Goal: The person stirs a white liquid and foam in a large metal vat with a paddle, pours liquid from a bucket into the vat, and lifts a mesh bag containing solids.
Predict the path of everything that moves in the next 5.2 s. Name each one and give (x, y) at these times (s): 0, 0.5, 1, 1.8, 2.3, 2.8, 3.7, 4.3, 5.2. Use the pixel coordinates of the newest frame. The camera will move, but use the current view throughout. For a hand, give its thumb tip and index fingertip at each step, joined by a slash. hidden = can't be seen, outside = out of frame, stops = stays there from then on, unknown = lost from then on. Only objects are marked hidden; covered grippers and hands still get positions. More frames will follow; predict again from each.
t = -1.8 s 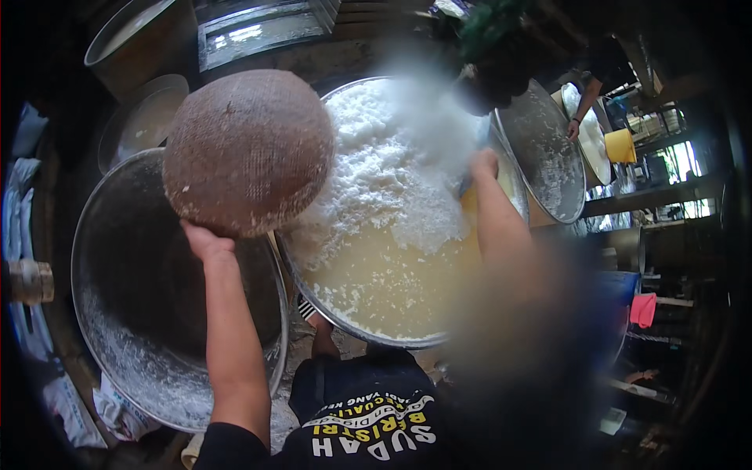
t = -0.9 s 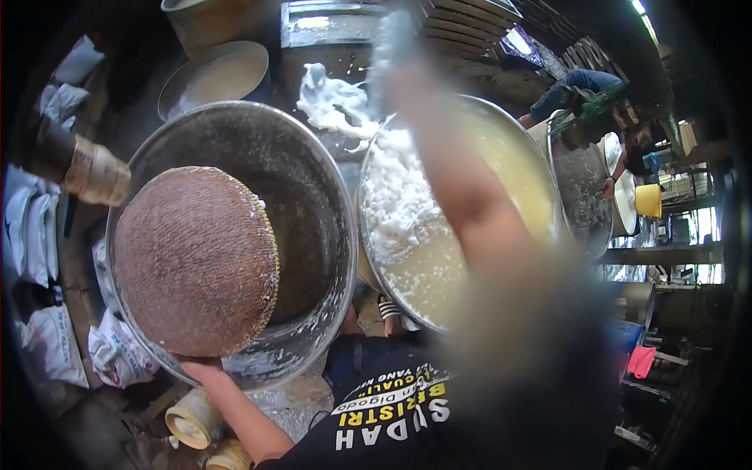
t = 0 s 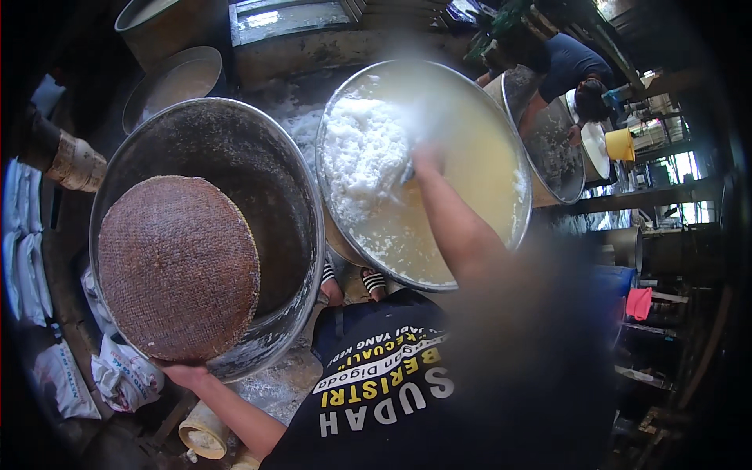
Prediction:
round woven strainer basket: (177, 269) (178, 276) (169, 256) (334, 136) (416, 174) (413, 205) stops
flat blue plastic paddle: (417, 153) (347, 52) (391, 171) (529, 301) hidden hidden (502, 337) (620, 275) (575, 287)
left hand: (150, 357)/(155, 336) (151, 363)/(154, 343) (145, 354)/(145, 332) (356, 234)/(359, 208) (465, 269)/(459, 265) (473, 294)/(483, 274) (484, 255)/(481, 256) (602, 261)/(613, 256) (578, 275)/(576, 273)
right hand: (421, 143)/(424, 146) (355, 71)/(354, 75) (385, 184)/(383, 191) (520, 326)/(517, 325) (460, 406)/(458, 408) (505, 380)/(503, 383) (507, 356)/(504, 359) (618, 276)/(615, 276) (624, 302)/(619, 300)

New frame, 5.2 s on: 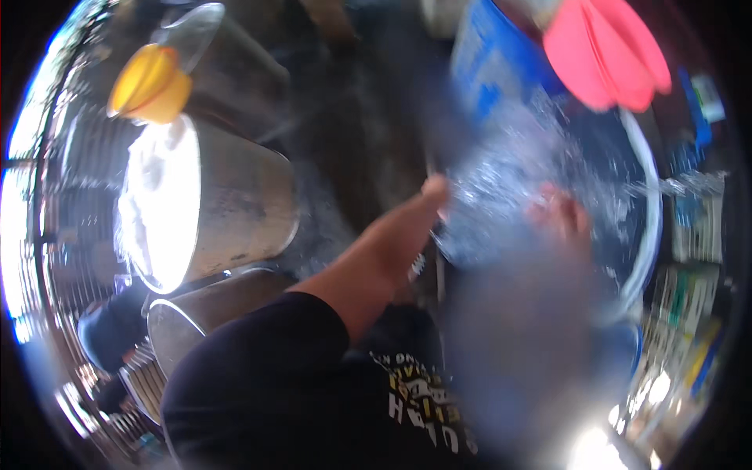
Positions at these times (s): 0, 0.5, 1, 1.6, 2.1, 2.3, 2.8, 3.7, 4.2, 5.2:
flat blue plastic paddle: (470, 217) (390, 189) (289, 256) (276, 216) (228, 98) (208, 114) (202, 149) (198, 196) (169, 173) hidden
left hand: (446, 202)/(443, 199) (379, 190)/(377, 190) (276, 255)/(277, 256) (268, 230)/(267, 233) (227, 143)/(219, 126) (221, 157)/(202, 142) (400, 324)/(406, 325) (333, 307)/(335, 304) (328, 286)/(330, 284) (328, 249)/(337, 248)

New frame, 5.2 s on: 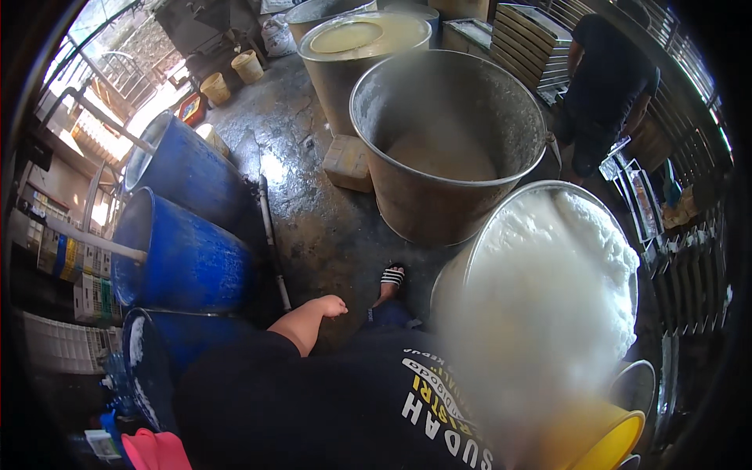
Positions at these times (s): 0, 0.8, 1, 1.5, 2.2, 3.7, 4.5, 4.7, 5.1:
flat blue plastic paddle: hidden hidden hidden hidden (505, 294) (513, 287) (489, 317) (481, 295) (518, 297)
left hand: (348, 310)/(345, 312) (347, 276)/(344, 277) (353, 280)/(350, 280) (340, 332)/(337, 333) (358, 253)/(357, 251) (343, 267)/(344, 267) (362, 261)/(362, 259) (351, 270)/(351, 270) (348, 271)/(347, 270)
right hand: (534, 351)/(536, 356) (492, 306)/(499, 310) (510, 318)/(519, 324) (528, 364)/(536, 365) (504, 307)/(509, 313) (507, 317)/(507, 316) (499, 351)/(500, 351) (492, 320)/(491, 319) (518, 322)/(520, 320)

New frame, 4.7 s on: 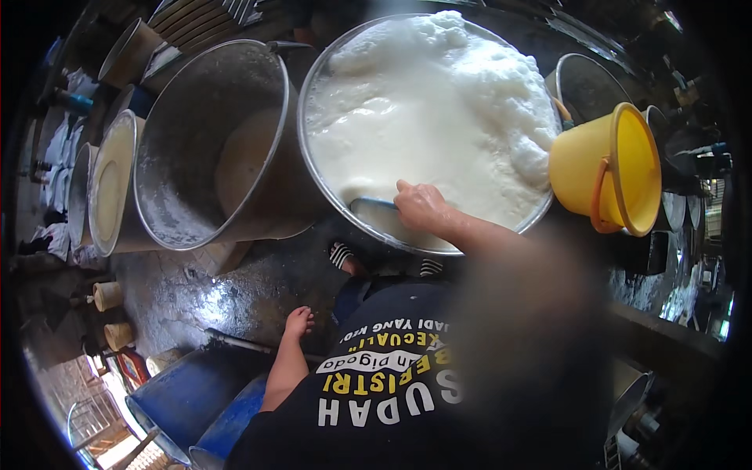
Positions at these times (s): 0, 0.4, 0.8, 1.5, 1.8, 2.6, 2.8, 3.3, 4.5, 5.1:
flat blue plastic paddle: (378, 209) (403, 167) (472, 181) (370, 202) (366, 164) (461, 194) (484, 170) (369, 204) (492, 163) (649, 225)
left hand: (309, 309)/(310, 307) (307, 314)/(307, 312) (329, 319)/(325, 315) (299, 290)/(299, 288) (291, 290)/(293, 287) (303, 270)/(305, 270) (302, 261)/(303, 261) (301, 284)/(303, 283) (301, 247)/(303, 252) (433, 179)/(437, 181)
right hand: (410, 210)/(410, 209) (429, 180)/(430, 174) (487, 185)/(493, 181) (399, 207)/(404, 205) (389, 185)/(396, 180) (462, 199)/(472, 201) (488, 194)/(497, 197) (402, 207)/(408, 206) (505, 202)/(512, 205) (656, 242)/(647, 232)

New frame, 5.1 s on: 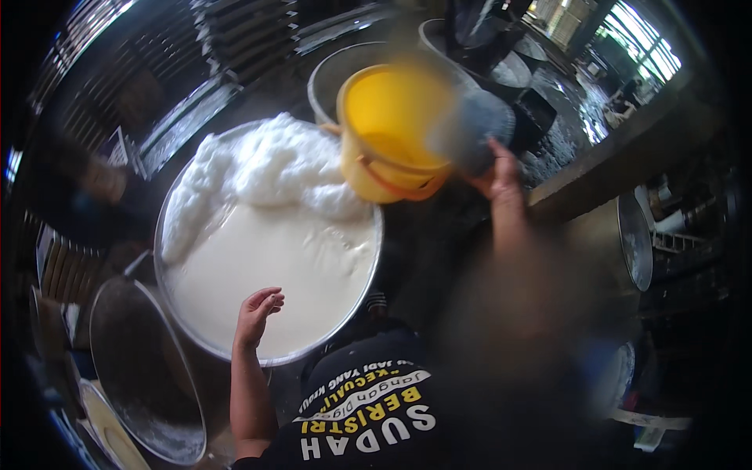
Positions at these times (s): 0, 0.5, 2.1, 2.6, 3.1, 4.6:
flat blue plastic paddle: (472, 132) (510, 140) (434, 94) (446, 59) (428, 105) hidden
curved orange hose with green tie: (331, 129) (331, 129) hidden hidden hidden outside
left hand: (274, 297)/(281, 293) (328, 161)/(326, 160) unknown
right hand: (491, 136)/(477, 137) (537, 152)/(522, 149) (452, 94)/(446, 98) (465, 70)/(464, 65) (422, 90)/(418, 86) outside

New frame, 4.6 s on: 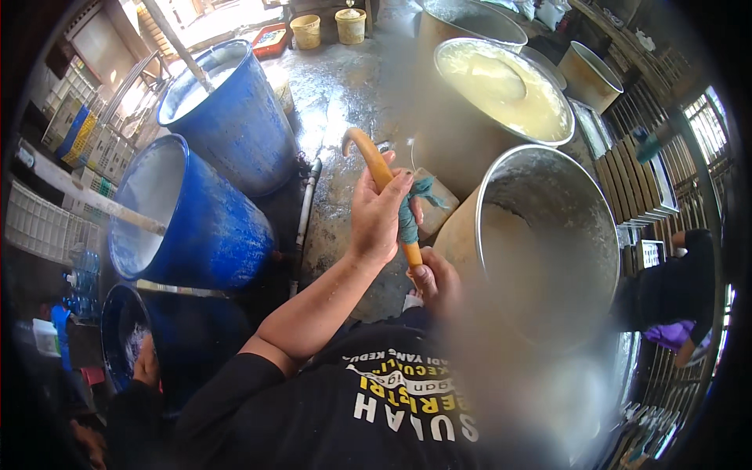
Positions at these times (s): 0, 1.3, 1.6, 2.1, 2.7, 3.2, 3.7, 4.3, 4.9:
curved orange hose with green tie: (399, 211) (396, 28) (392, 17) outside outside outside (413, 19) stops
left hand: (404, 174)/(394, 157) (330, 45)/(344, 47) (345, 27)/(354, 30) (359, 9)/(364, 10) outside outside outside outside outside
right hand: (410, 269)/(411, 261) outside outside outside (452, 8)/(450, 10) (459, 43)/(454, 50) (455, 84)/(450, 98) stops

